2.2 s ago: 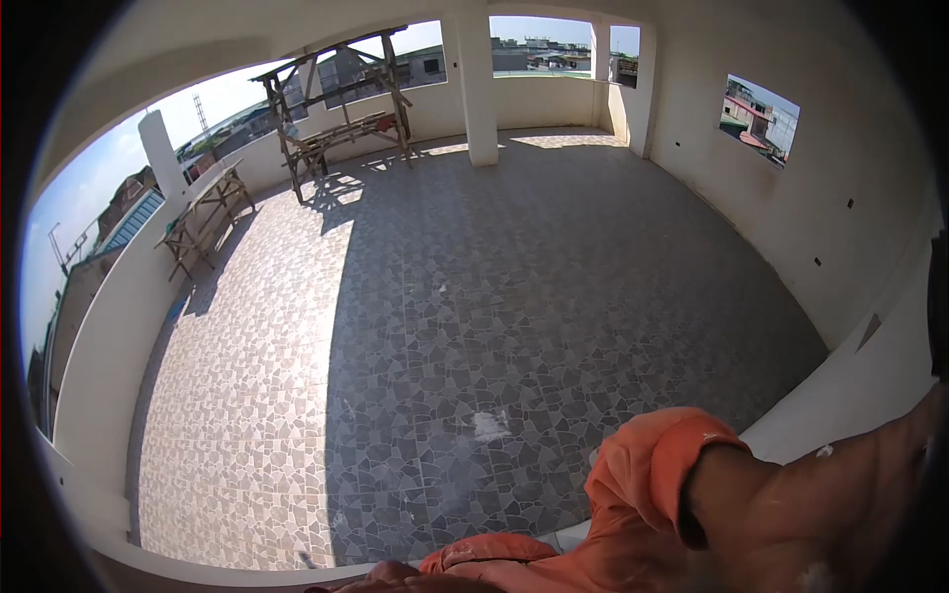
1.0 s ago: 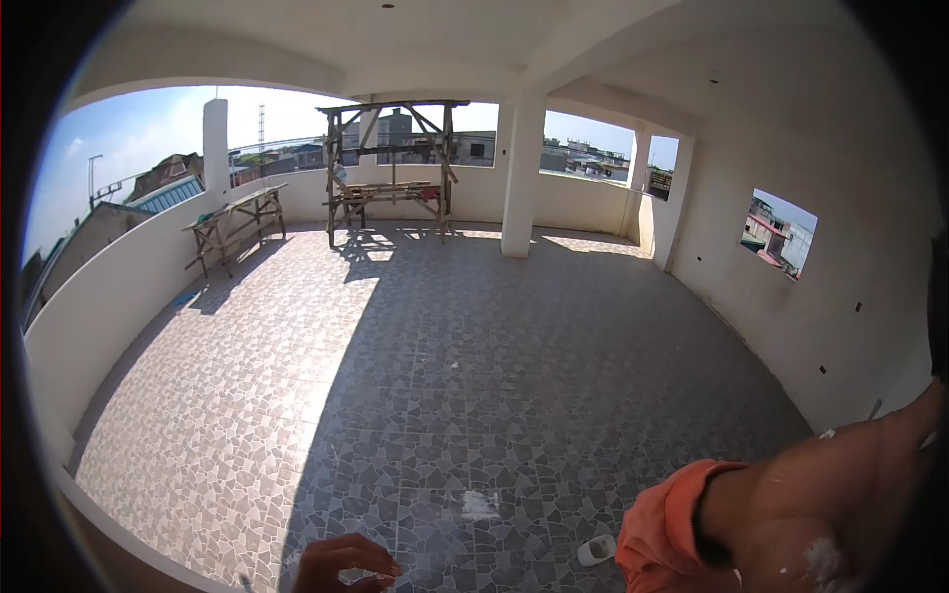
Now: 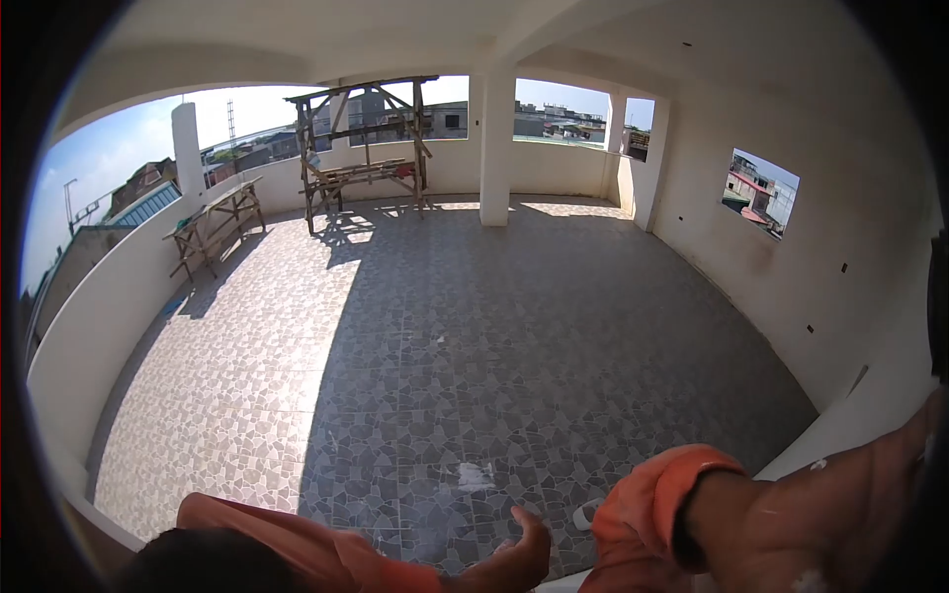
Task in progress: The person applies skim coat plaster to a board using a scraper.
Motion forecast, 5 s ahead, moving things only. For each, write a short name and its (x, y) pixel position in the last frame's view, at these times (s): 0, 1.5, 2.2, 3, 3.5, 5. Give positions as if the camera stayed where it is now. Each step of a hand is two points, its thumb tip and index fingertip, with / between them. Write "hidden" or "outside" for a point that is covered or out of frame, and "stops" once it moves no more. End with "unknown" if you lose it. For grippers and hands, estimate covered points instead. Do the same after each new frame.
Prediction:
left hand: (522, 542)/(534, 523) (368, 530)/(364, 508) outside/(175, 583) unknown

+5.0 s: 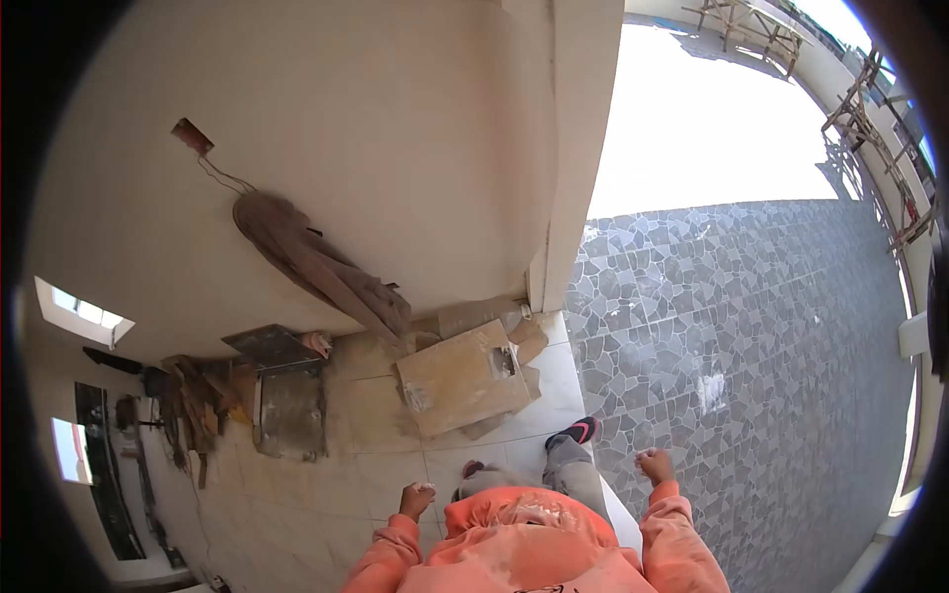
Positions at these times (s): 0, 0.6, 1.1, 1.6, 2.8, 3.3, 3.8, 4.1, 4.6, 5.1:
beige marble-patterned tile board: (463, 380) (463, 380) (463, 380) (463, 380) (456, 385) (453, 431) (456, 472) (449, 467) (448, 454) (450, 453)
plaster-coated metal scraper: (418, 397) (418, 397) (418, 397) (418, 397) (418, 396) (412, 432) (414, 477) (409, 471) (408, 456) (409, 456)
dark shiny metal scraper: (503, 362) (503, 362) (503, 362) (503, 362) (504, 364) (503, 432) (507, 471) (490, 461) (488, 450) (493, 450)
left hand: (433, 487)/(434, 487) (365, 531)/(366, 537) (356, 559)/(346, 562) (290, 575)/(286, 571) (410, 391)/(409, 393) (407, 424)/(402, 427) (410, 474)/(408, 472) (406, 468)/(402, 466) (404, 451)/(401, 451) (405, 451)/(404, 453)
right hand: (639, 453)/(639, 457) (525, 519)/(532, 528) (438, 554)/(466, 565) outside (516, 369)/(527, 373) (514, 441)/(518, 448) (520, 477)/(523, 483) (504, 467)/(506, 475) (501, 456)/(504, 466) (506, 457)/(511, 463)

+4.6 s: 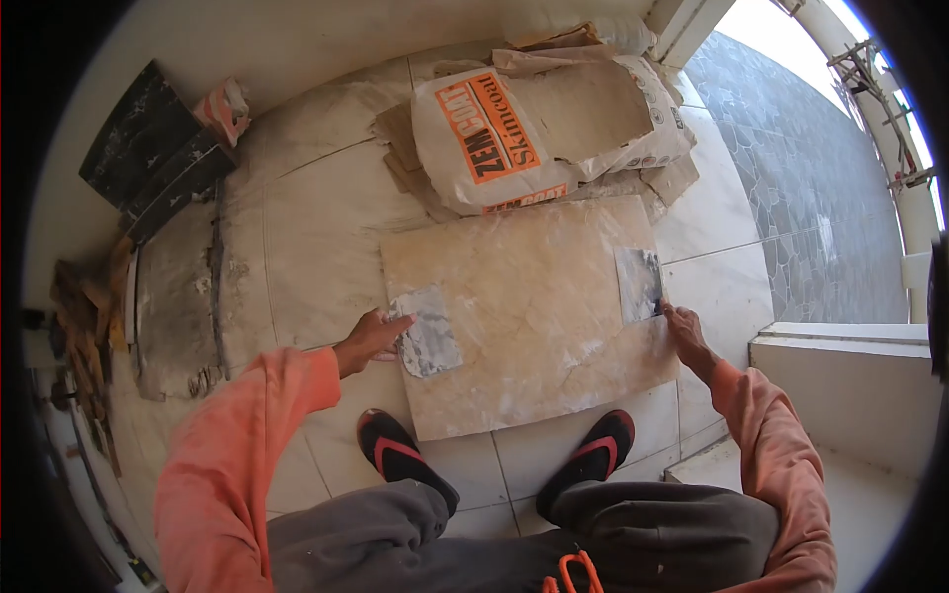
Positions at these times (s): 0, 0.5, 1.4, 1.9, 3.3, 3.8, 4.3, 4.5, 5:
plaster-coated metal scraper: (424, 331) (432, 326) (434, 316) (434, 320) (440, 330) (449, 334) (449, 321) (451, 314) (428, 316)
dark shiny metal scraper: (639, 283) (637, 285) (631, 279) (633, 278) (628, 221) (636, 217) (605, 210) (562, 236) (645, 233)
left hand: (413, 318)/(399, 324) (413, 319)/(408, 330) (408, 358)/(399, 293) (406, 353)/(400, 293) (411, 354)/(403, 305) (417, 336)/(425, 326) (424, 312)/(434, 306) (426, 302)/(435, 295) (406, 299)/(419, 292)
right hand: (664, 299)/(668, 325) (663, 303)/(668, 320) (637, 301)/(663, 297) (637, 299)/(667, 304) (636, 226)/(645, 224) (645, 217)/(645, 213) (607, 215)/(609, 207) (570, 239)/(571, 226) (651, 234)/(653, 228)

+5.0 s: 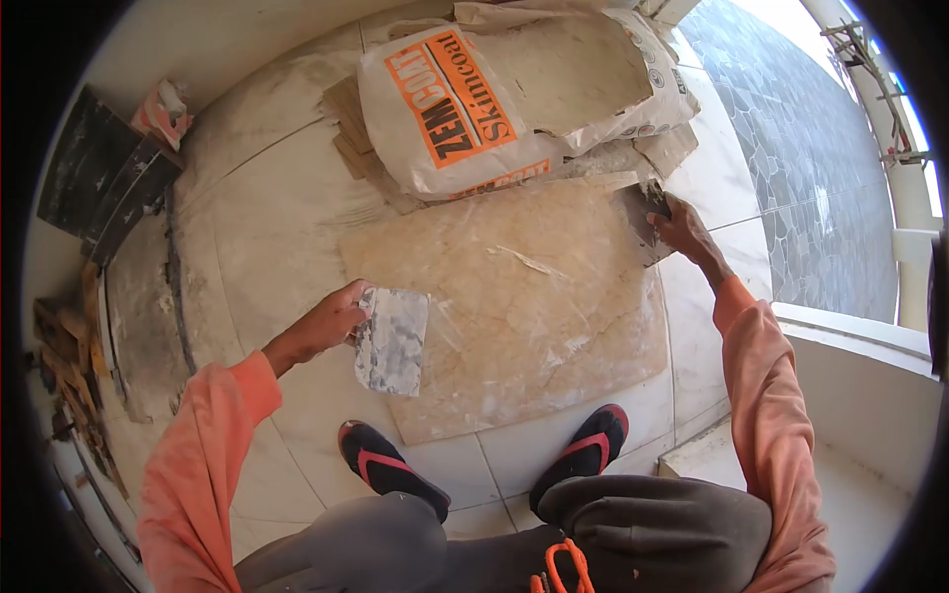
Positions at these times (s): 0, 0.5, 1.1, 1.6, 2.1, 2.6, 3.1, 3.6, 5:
plaster-coated metal scraper: (391, 341) (409, 335) (416, 324) (380, 319) (343, 329) (309, 386) (304, 412) (315, 396) (322, 392)
dark shiny metal scraper: (645, 221) (596, 296) (545, 336) (583, 360) (530, 363) (348, 278) (374, 352) (446, 370) (463, 286)
left hand: (368, 313)/(382, 301) (387, 305)/(401, 292) (389, 296)/(403, 285) (352, 292)/(368, 275) (317, 303)/(332, 284) (283, 367)/(293, 345) (274, 394)/(283, 373) (287, 374)/(300, 354) (287, 365)/(307, 340)
right hand: (649, 216)/(650, 207) (608, 292)/(613, 289) (552, 335)/(559, 334) (587, 361)/(588, 354) (536, 364)/(546, 366) (374, 261)/(350, 257) (374, 326)/(361, 335) (445, 352)/(449, 352) (476, 282)/(465, 257)

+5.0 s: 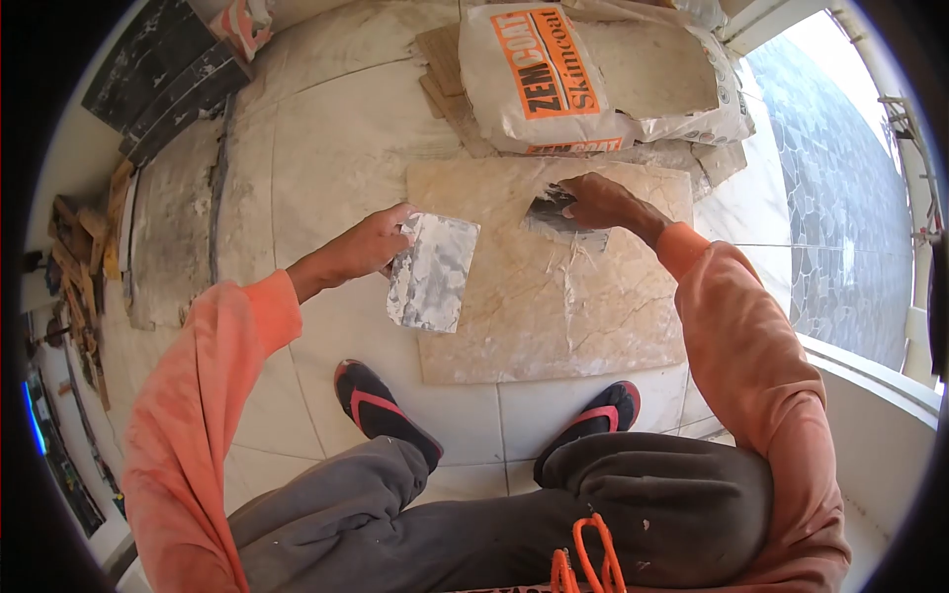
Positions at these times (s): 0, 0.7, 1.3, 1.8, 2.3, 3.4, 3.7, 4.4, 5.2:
plaster-coated metal scraper: (433, 273) (427, 276) (470, 269) (523, 270) (532, 268) (528, 256) (528, 255) (511, 280) (522, 285)
dark shiny metal scraper: (560, 216) (635, 345) (550, 326) (521, 336) (516, 336) (523, 325) (522, 316) (493, 338) (488, 331)
left hand: (410, 239)/(428, 225) (407, 244)/(419, 233) (446, 253)/(448, 242) (492, 265)/(492, 258) (497, 262)/(497, 264) (496, 255)/(493, 253) (493, 256)/(492, 252) (473, 278)/(479, 289) (471, 290)/(488, 305)
right hand: (574, 213)/(565, 195) (637, 338)/(641, 334) (555, 345)/(559, 328) (538, 377)/(530, 342) (523, 369)/(523, 333) (525, 352)/(528, 324) (526, 349)/(528, 318) (506, 373)/(503, 340) (508, 367)/(501, 332)

